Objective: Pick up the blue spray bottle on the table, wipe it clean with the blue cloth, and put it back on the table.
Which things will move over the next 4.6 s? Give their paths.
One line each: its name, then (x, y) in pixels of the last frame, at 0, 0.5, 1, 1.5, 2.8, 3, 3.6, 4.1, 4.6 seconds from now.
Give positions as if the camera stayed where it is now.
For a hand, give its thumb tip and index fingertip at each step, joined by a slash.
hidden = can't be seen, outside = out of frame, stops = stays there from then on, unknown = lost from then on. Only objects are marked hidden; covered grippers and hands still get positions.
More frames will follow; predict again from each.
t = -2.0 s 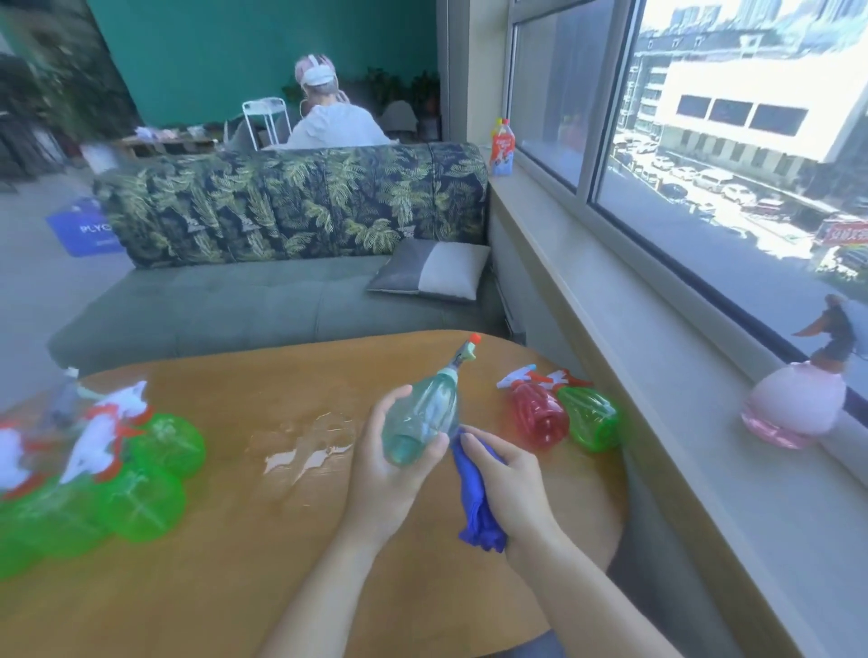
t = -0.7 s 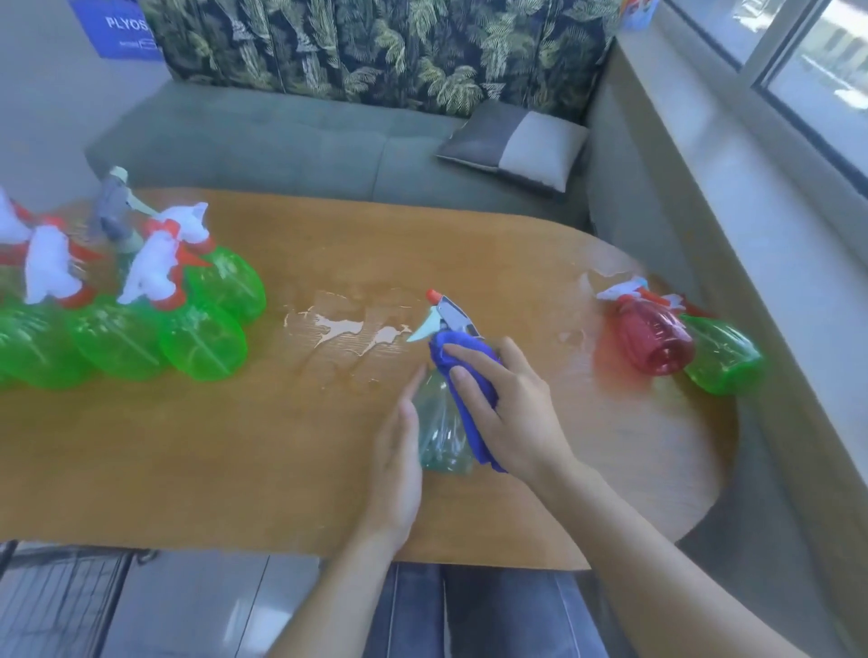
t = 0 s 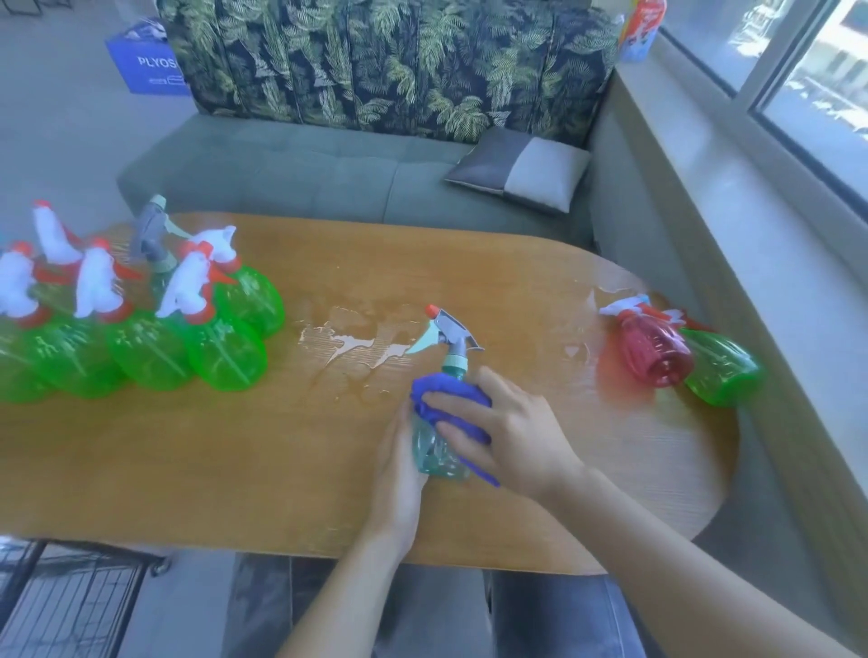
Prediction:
blue cloth: (454, 411) (442, 453) (459, 405) (470, 397) (476, 400) (465, 423) (468, 412) (490, 448) (492, 463)
left hand: (411, 402)/(432, 379) (418, 406)/(433, 379) (408, 402)/(433, 379) (406, 401)/(436, 379) (418, 408)/(433, 376) (418, 409)/(433, 379) (416, 407)/(433, 380) (430, 402)/(434, 382) (432, 412)/(438, 375)
right hand: (442, 417)/(431, 398) (438, 462)/(421, 440) (447, 402)/(436, 380) (457, 387)/(446, 368) (466, 385)/(456, 358) (456, 412)/(446, 388) (456, 400)/(447, 374) (477, 441)/(466, 412) (481, 439)/(478, 409)

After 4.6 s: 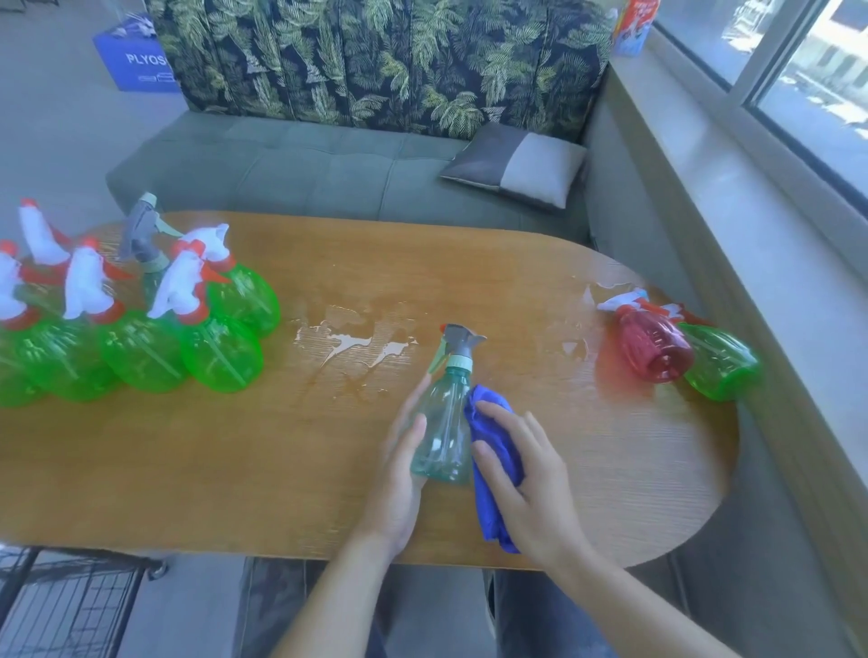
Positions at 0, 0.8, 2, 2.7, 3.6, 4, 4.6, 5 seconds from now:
blue cloth: (494, 461) (450, 480) (449, 464) (488, 468) (445, 483) (473, 430) (474, 408) (460, 461)
left hand: (432, 411)/(438, 374) (421, 408)/(434, 383) (415, 405)/(428, 380) (451, 423)/(429, 376) (419, 410)/(431, 380) stops
right hand: (482, 438)/(478, 407) (446, 489)/(424, 461) (437, 475)/(421, 441) (486, 435)/(480, 400) (445, 497)/(422, 468) (463, 411)/(446, 385) (463, 388)/(451, 360) (448, 462)/(430, 433)

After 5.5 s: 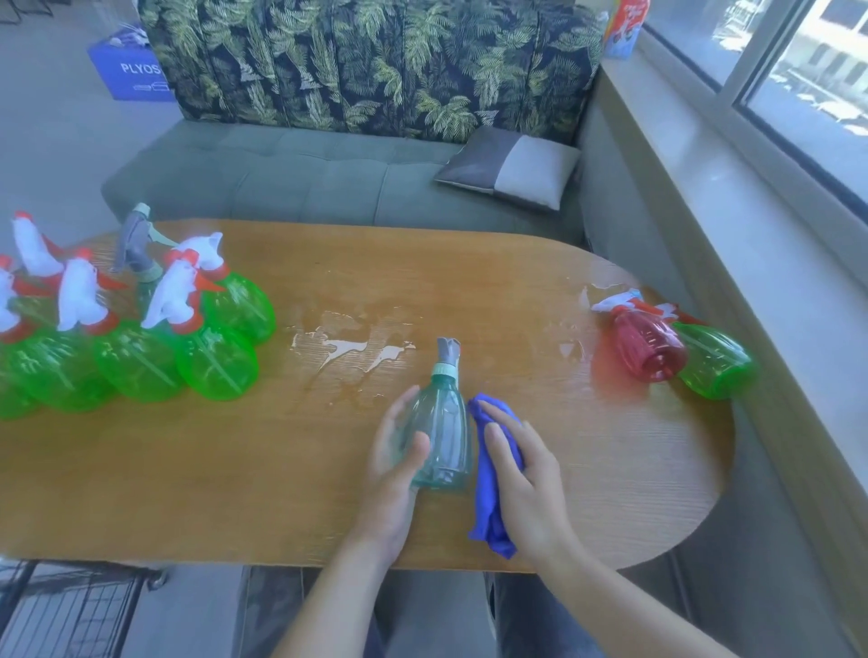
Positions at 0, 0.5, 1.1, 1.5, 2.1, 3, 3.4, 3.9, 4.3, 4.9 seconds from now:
blue cloth: (492, 471) (492, 475) (460, 432) (458, 455) (447, 480) (467, 460) (490, 479) (483, 467) (461, 440) (463, 422)
left hand: (443, 420)/(423, 390) (431, 415)/(425, 374) (407, 418)/(424, 385) (415, 412)/(428, 384) (415, 416)/(427, 384) (414, 419)/(429, 388) (454, 431)/(427, 385) (425, 413)/(425, 377) (420, 409)/(424, 378) (418, 417)/(424, 383)
right hand: (490, 427)/(473, 403) (489, 436)/(476, 406) (448, 428)/(437, 400) (447, 463)/(431, 429) (441, 487)/(420, 460) (454, 463)/(435, 431) (484, 439)/(473, 412) (478, 437)/(467, 402) (446, 433)/(432, 405) (450, 405)/(435, 379)

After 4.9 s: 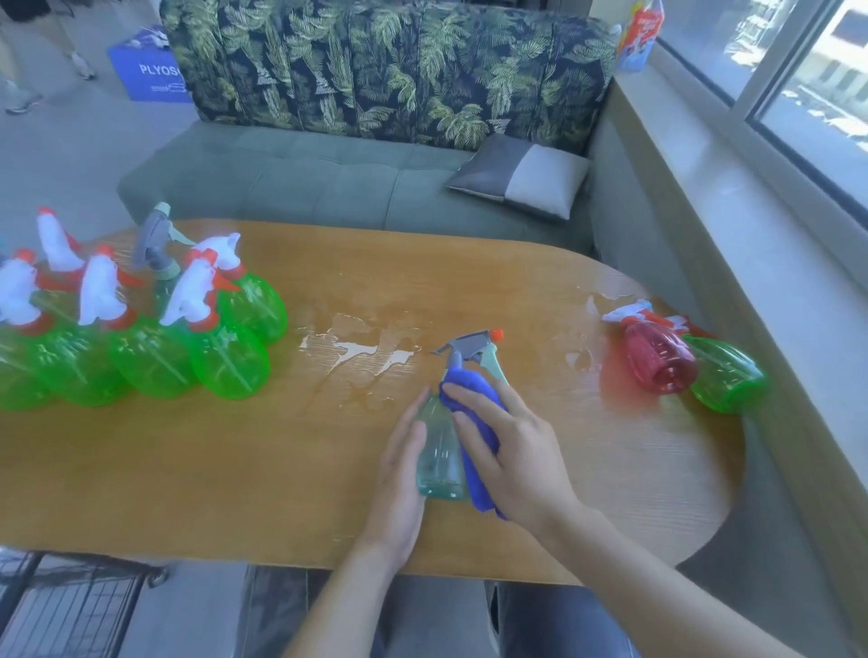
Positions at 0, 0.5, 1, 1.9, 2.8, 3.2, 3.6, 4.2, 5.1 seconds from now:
blue cloth: (475, 427) (472, 443) (454, 488) (509, 465) (478, 449) (446, 475) (485, 427) (487, 458) (493, 463)
left hand: (429, 421)/(435, 387) (431, 413)/(438, 386) (423, 419)/(434, 385) (434, 424)/(435, 386) (409, 409)/(440, 389) (398, 412)/(431, 387) (403, 413)/(433, 389) (398, 411)/(432, 391) (423, 417)/(430, 379)
right hand: (462, 410)/(447, 384) (461, 444)/(444, 414) (442, 496)/(424, 470) (504, 431)/(492, 407) (469, 445)/(451, 419) (440, 492)/(417, 468) (472, 406)/(460, 374) (477, 451)/(460, 419) (489, 426)/(482, 395)

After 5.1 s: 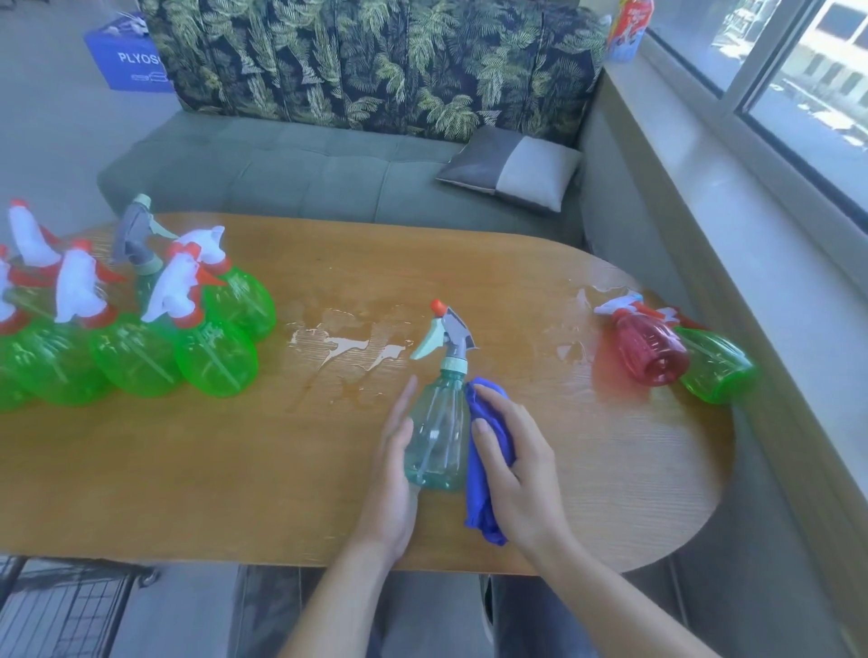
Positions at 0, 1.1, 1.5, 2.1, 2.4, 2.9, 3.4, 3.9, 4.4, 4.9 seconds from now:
blue cloth: (486, 459) (458, 433) (466, 435) (451, 477) (489, 443) (460, 462) (494, 410) (482, 374) (491, 347) (459, 356)
left hand: (415, 413)/(421, 374) (406, 414)/(424, 387) (408, 411)/(426, 385) (409, 400)/(424, 380) (443, 417)/(423, 379) (415, 414)/(427, 380) (462, 434)/(434, 381) (465, 441)/(439, 384) (470, 447)/(446, 385) (469, 448)/(445, 389)
right hand: (482, 421)/(474, 390) (444, 431)/(430, 405) (455, 432)/(439, 400) (443, 475)/(424, 447) (479, 411)/(469, 382) (449, 459)/(435, 429) (478, 399)/(472, 379) (468, 372)/(465, 357) (474, 342)/(471, 331) (445, 362)/(441, 351)

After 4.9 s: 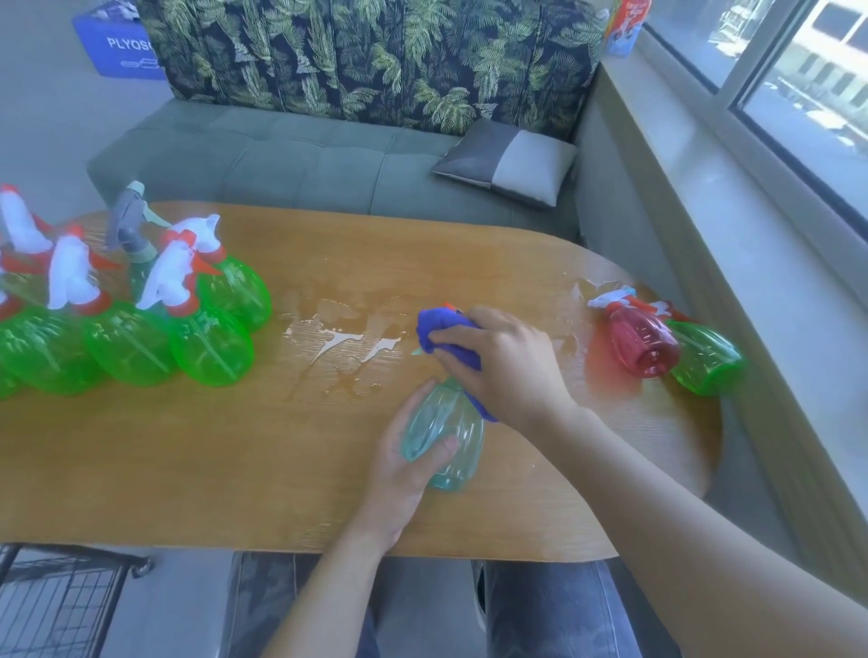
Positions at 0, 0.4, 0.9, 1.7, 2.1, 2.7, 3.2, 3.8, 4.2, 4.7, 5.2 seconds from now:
translucent teal spray bottle: (446, 417) (451, 411) (443, 413) (451, 415) (455, 414) (422, 244) outside hidden hidden outside outside
blue cloth: (454, 346) (490, 331) (521, 371) (541, 353) (483, 319) (505, 320) outside outside hidden hidden hidden
left hand: (463, 436)/(440, 378) (464, 434)/(441, 374) (456, 435)/(432, 375) (462, 437)/(441, 377) (467, 435)/(446, 378) (425, 251)/(391, 198) outside unknown
right hand: (441, 352)/(436, 341) (473, 320)/(469, 308) (490, 343)/(483, 338) (516, 331)/(509, 320) (473, 315)/(464, 302) (492, 263)/(480, 246) outside unknown

